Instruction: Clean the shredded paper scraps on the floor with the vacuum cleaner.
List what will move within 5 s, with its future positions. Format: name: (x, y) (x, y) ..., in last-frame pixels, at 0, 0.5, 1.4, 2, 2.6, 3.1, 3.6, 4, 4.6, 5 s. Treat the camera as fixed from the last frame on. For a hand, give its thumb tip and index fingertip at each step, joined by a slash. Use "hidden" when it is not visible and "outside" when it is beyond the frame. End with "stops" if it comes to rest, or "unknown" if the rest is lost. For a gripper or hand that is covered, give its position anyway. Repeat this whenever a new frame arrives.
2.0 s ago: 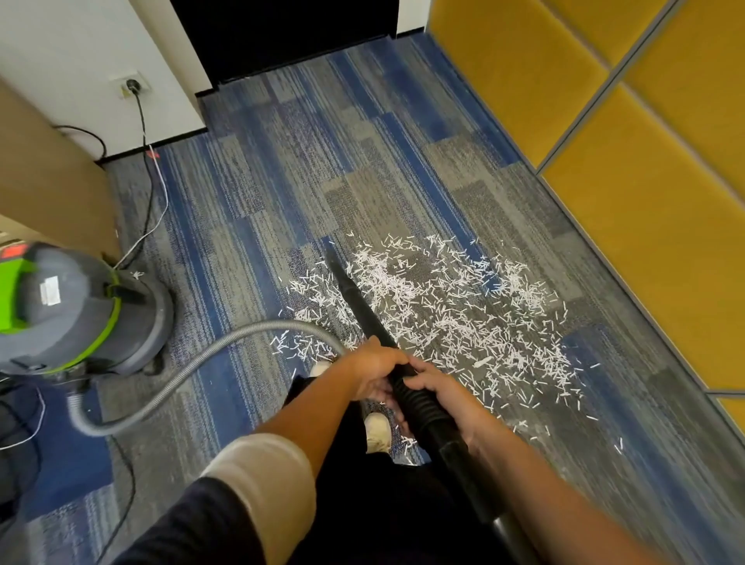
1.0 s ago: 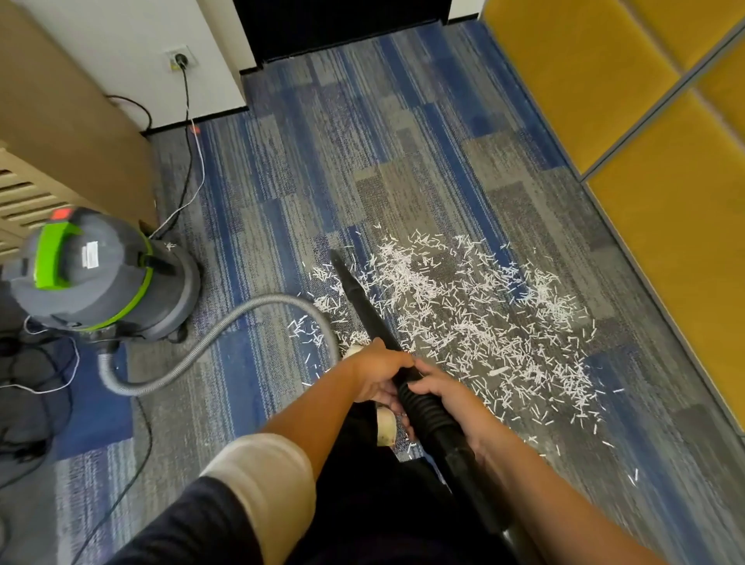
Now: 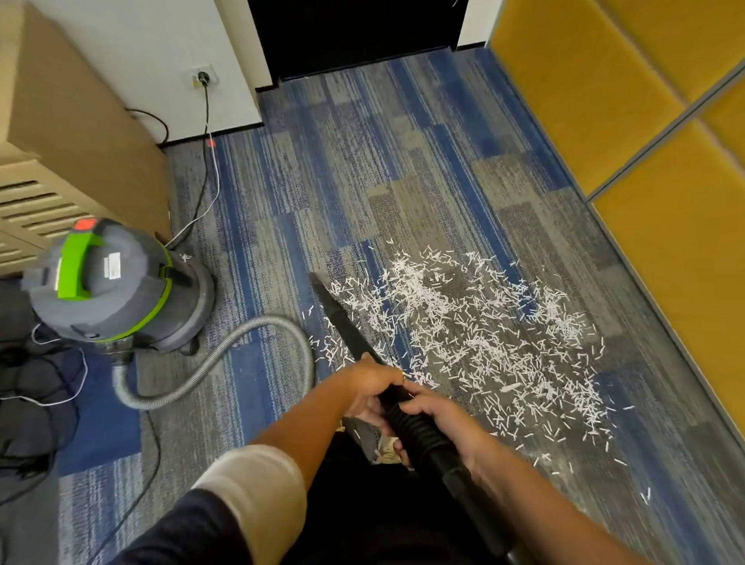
black vacuum wand with crevice nozzle: (402, 410) (409, 432) (413, 446) (414, 463) (424, 480) (440, 485) (430, 478) (432, 492) (416, 465) (444, 460)
left hand: (401, 384)/(387, 371) (403, 407)/(394, 405) (411, 418)/(410, 405) (411, 434)/(411, 440) (415, 456)/(413, 465) (428, 445)/(410, 439) (427, 437)/(412, 440) (429, 452)/(418, 456) (413, 424)/(379, 408) (440, 423)/(434, 428)
right hand: (396, 412)/(384, 386) (403, 438)/(390, 408) (399, 448)/(395, 421) (398, 470)/(388, 446) (403, 483)/(410, 499) (419, 490)/(426, 507) (406, 473)/(413, 493) (410, 490)/(418, 514) (395, 463)/(399, 481) (423, 453)/(420, 446)

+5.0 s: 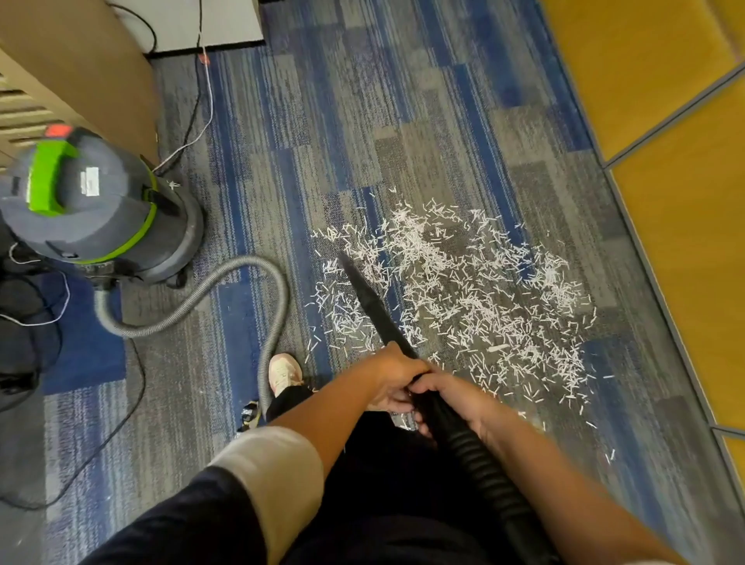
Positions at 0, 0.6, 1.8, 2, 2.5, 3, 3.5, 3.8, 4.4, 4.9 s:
black vacuum wand with crevice nozzle: (428, 401) (409, 381) (288, 387) (296, 404) (309, 411) (305, 398) (251, 373) (259, 372) (289, 378) (282, 392)
left hand: (428, 366)/(421, 370) (412, 342)/(392, 340) (311, 356)/(300, 353) (316, 369)/(310, 367) (320, 377)/(319, 383) (317, 367)/(313, 363) (278, 342)/(265, 343) (287, 343)/(276, 341) (309, 342)/(300, 333) (298, 350)/(289, 364)
right hand: (409, 392)/(406, 386) (390, 374)/(381, 372) (275, 371)/(284, 346) (282, 385)/(287, 364) (293, 394)/(296, 370) (287, 385)/(298, 362) (238, 352)/(248, 335) (248, 352)/(256, 335) (273, 354)/(281, 336) (271, 372)/(276, 345)

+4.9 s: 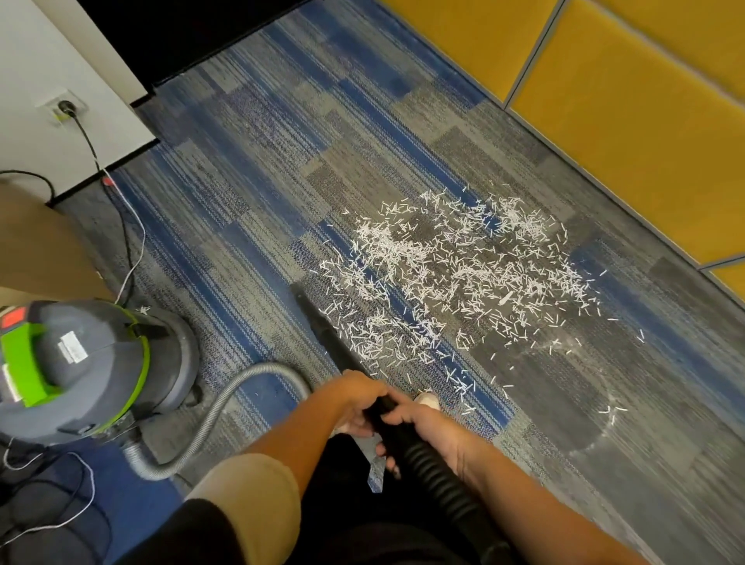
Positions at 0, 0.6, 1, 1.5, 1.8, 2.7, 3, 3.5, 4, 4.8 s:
black vacuum wand with crevice nozzle: (395, 431) (423, 419) (421, 430) (433, 414) (416, 427) (423, 409) (427, 412) (432, 401) (450, 390) (432, 366)
left hand: (382, 389)/(384, 405) (416, 376)/(411, 385) (412, 386)/(399, 364) (424, 383)/(419, 370) (406, 397)/(399, 394) (411, 374)/(403, 361) (419, 382)/(408, 373) (420, 375)/(409, 359) (447, 356)/(442, 352) (426, 338)/(423, 331)
right hand: (379, 420)/(368, 394) (410, 405)/(403, 371) (407, 415)/(397, 383) (417, 400)/(408, 364) (393, 422)/(388, 376) (403, 407)/(397, 388) (405, 410)/(400, 392) (408, 395)/(403, 402) (433, 388)/(422, 359) (411, 360)/(411, 362)

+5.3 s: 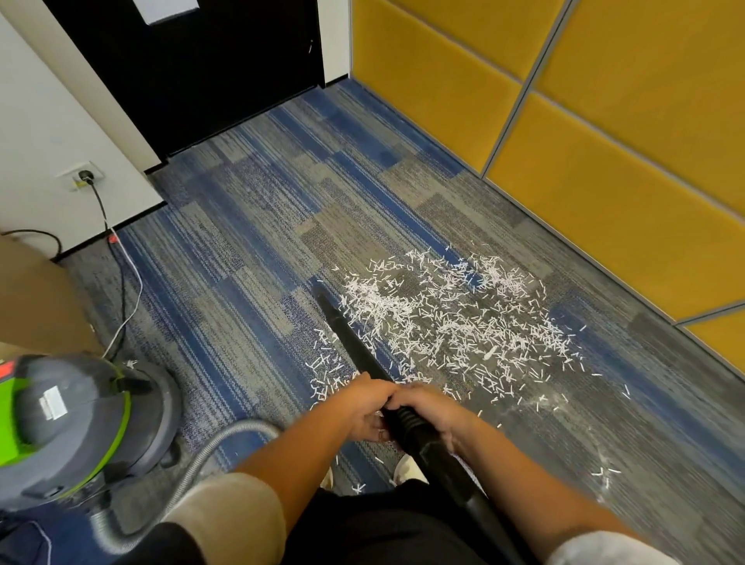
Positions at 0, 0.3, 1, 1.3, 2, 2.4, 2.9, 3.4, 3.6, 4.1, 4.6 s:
black vacuum wand with crevice nozzle: (404, 419) (416, 420) (427, 414) (435, 412) (446, 403) (454, 407) (466, 420) (446, 407) (452, 408) (475, 413) (486, 414)
left hand: (401, 398)/(386, 386) (409, 389)/(400, 383) (416, 377)/(389, 359) (427, 376)/(407, 359) (438, 373)/(426, 348) (460, 382)/(438, 353) (468, 394)/(447, 364) (444, 379)/(422, 354) (454, 378)/(431, 353) (479, 387)/(473, 363) (489, 389)/(491, 371)
right hand: (384, 411)/(387, 406) (400, 413)/(395, 402) (410, 405)/(402, 396) (420, 400)/(411, 379) (430, 391)/(431, 380) (441, 398)/(442, 386) (454, 408)/(451, 394) (433, 394)/(428, 383) (442, 395)/(435, 383) (466, 400)/(460, 368) (476, 401)/(469, 369)

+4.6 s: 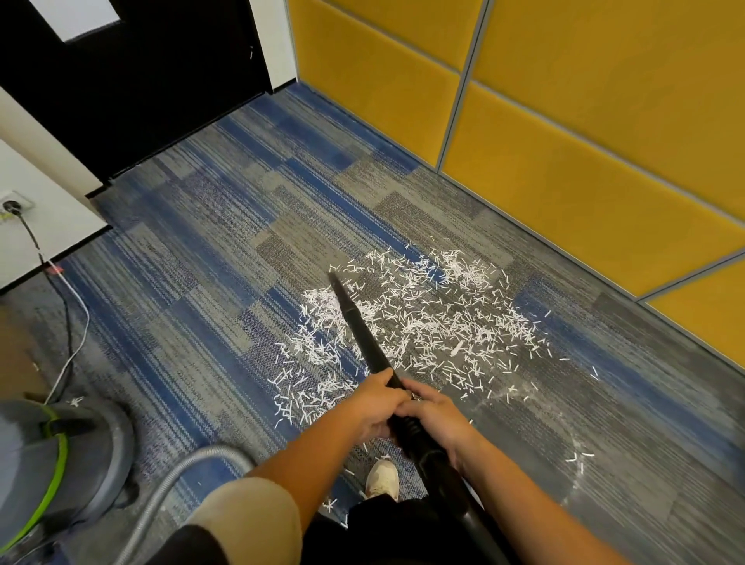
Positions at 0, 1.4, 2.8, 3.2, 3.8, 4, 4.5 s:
black vacuum wand with crevice nozzle: (406, 426) (437, 377) (497, 348) (500, 345) (514, 329) (523, 332) (519, 332)
left hand: (409, 399)/(410, 379) (442, 353)/(429, 330) (490, 321)/(506, 323) (498, 315)/(504, 316) (508, 302)/(519, 305) (518, 302)/(517, 299) (514, 299)/(510, 290)
right hand: (394, 413)/(392, 378) (425, 361)/(419, 339) (482, 332)/(467, 317) (488, 331)/(475, 316) (500, 314)/(488, 299) (510, 317)/(497, 299) (508, 316)/(493, 297)

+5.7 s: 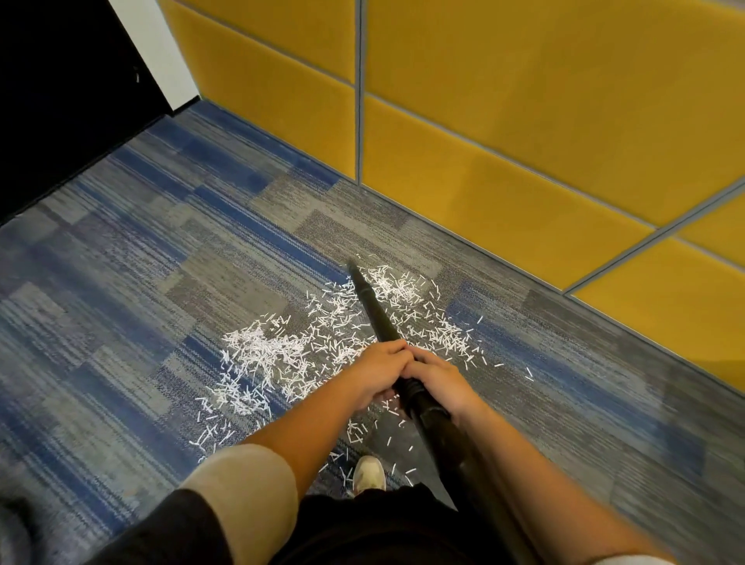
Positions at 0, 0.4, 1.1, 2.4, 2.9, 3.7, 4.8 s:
black vacuum wand with crevice nozzle: (411, 390) (411, 384) (425, 372) (394, 384) (407, 378) (406, 427) (434, 429)
left hand: (408, 357)/(420, 344) (408, 348)/(411, 334) (421, 337)/(422, 322) (387, 351)/(388, 333) (403, 342)/(403, 326) (415, 402)/(424, 388) (442, 409)/(439, 374)
right hand: (396, 376)/(388, 351) (397, 368)/(388, 345) (408, 352)/(409, 326) (380, 366)/(376, 336) (392, 360)/(393, 336) (395, 408)/(390, 383) (422, 413)/(427, 394)

